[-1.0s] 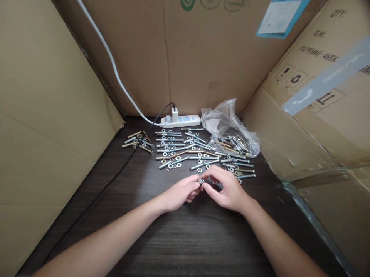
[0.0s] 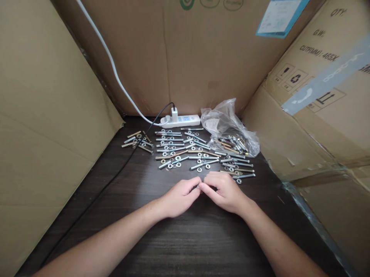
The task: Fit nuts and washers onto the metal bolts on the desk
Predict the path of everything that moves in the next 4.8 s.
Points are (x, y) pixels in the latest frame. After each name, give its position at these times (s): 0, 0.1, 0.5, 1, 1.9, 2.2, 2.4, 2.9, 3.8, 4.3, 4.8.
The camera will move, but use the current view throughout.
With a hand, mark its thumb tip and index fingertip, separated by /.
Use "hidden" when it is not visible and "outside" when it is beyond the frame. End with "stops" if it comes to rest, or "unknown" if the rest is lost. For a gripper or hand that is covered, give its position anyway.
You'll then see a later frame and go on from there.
left hand: (203, 187)/(201, 195) (204, 187)/(203, 195) (204, 187)/(205, 193) (203, 187)/(212, 186) (200, 189)/(205, 192) (202, 187)/(205, 191) (200, 189)/(202, 192) (202, 189)/(201, 187) (198, 189)/(199, 183) stops
right hand: (200, 185)/(210, 195) (201, 185)/(209, 194) (203, 187)/(210, 193) (209, 190)/(202, 186) (205, 187)/(209, 190) (205, 186)/(207, 188) (202, 184)/(210, 192) (205, 188)/(202, 185) (203, 186)/(202, 186) stops

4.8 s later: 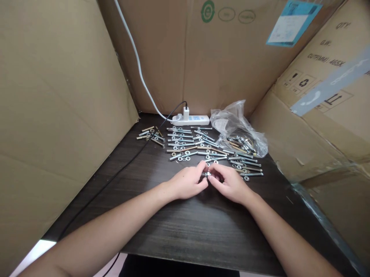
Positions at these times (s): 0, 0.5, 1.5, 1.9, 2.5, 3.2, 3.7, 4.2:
metal bolt: (211, 175) (211, 175) (210, 176) (209, 175) (209, 175) (216, 173) (221, 171) (236, 167)
right hand: (209, 177)/(209, 178) (210, 177)/(211, 178) (208, 176)/(209, 180) (208, 174)/(210, 183) (207, 177)/(209, 182) (205, 176)/(208, 184) (213, 168)/(213, 169) (221, 162)/(224, 163)

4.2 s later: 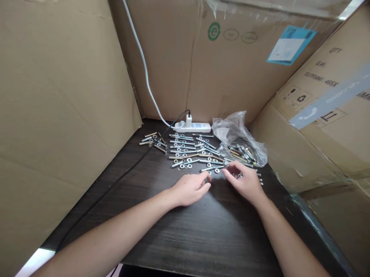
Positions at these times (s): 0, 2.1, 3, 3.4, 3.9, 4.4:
long silver bolt: (179, 163) (179, 163) (179, 163) (179, 163) (183, 156) (190, 161)
left hand: (209, 184)/(210, 183) (207, 187)/(210, 188) (186, 166)/(190, 168) (174, 168)/(173, 166) (174, 161)/(174, 161) (181, 163)/(182, 161)

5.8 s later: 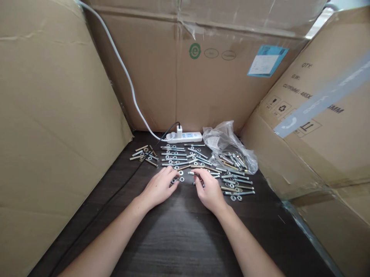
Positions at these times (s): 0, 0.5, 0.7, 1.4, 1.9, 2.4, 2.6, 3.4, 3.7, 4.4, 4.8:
long silver bolt: (195, 175) (190, 178) (189, 179) (191, 180) stops
left hand: (178, 183)/(181, 179) (182, 180)/(183, 178) (182, 181)/(183, 180) (183, 179)/(186, 176) (184, 181)/(185, 179) (182, 179)/(182, 179) (182, 180)/(184, 178) (184, 181)/(185, 178) (185, 181)/(186, 179) (186, 182)/(187, 179) (184, 185)/(188, 182)
right hand: (197, 179)/(191, 173) (195, 182)/(188, 179) (194, 183)/(187, 180) (192, 186)/(186, 182) (192, 187)/(186, 184) (191, 187)/(185, 184) (191, 187)/(185, 184) (191, 187)/(185, 185) (190, 187)/(185, 186) (191, 188)/(186, 185) (190, 183)/(187, 182)

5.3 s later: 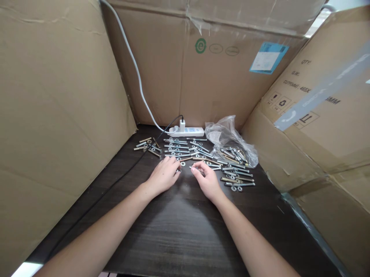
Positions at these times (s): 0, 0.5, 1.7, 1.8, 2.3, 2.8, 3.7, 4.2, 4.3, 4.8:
silver hex nut: hidden hidden hidden hidden (173, 173) (181, 169) (188, 169) stops
left hand: (180, 172)/(180, 172) (180, 173)/(179, 173) (188, 172)/(189, 172) (188, 172)/(189, 171) (176, 175)/(174, 173) (183, 172)/(180, 173) (187, 174)/(191, 170) (188, 172)/(189, 173) (187, 173)/(191, 172) (188, 170)/(186, 176)

